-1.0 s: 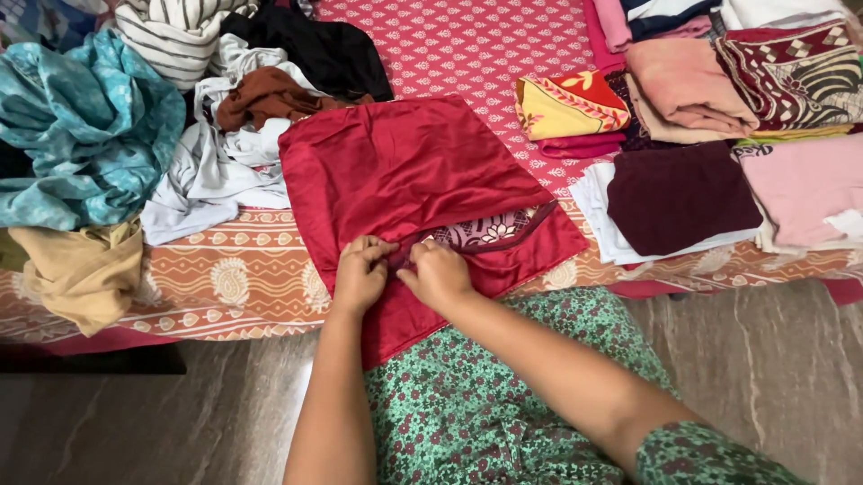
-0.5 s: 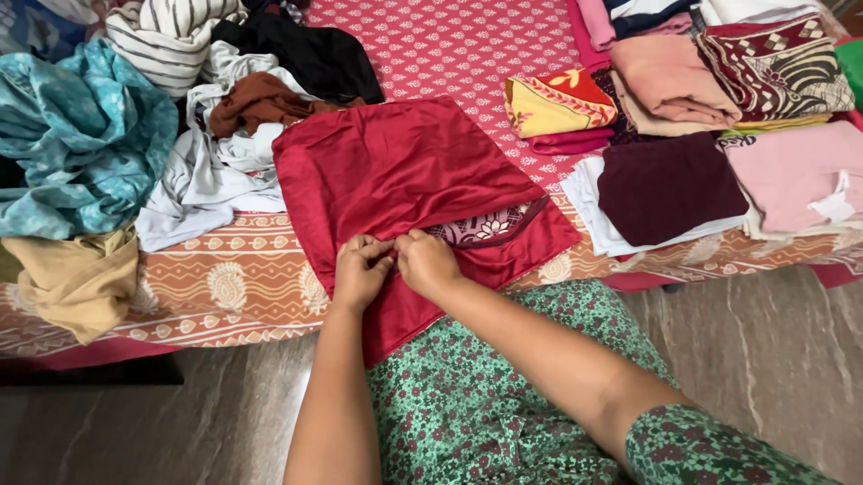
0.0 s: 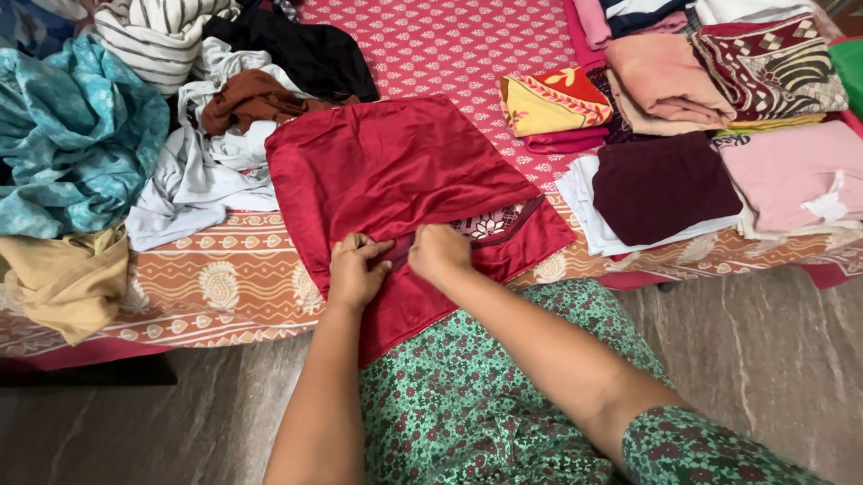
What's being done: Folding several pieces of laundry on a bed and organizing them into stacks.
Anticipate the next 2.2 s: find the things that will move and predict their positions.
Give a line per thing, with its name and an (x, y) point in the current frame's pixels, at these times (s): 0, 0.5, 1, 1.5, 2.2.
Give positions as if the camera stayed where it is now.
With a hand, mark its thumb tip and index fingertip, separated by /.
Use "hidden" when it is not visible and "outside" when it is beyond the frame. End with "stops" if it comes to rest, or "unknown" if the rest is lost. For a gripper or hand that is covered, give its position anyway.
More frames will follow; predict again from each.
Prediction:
left hand: (390, 267)/(390, 242) (389, 266)/(391, 241) (391, 268)/(393, 242) (395, 268)/(387, 260) (365, 269)/(356, 266)
right hand: (414, 245)/(419, 246) (489, 217)/(500, 216) (533, 196)/(544, 194) (518, 208)/(526, 210) (516, 211)/(527, 214)

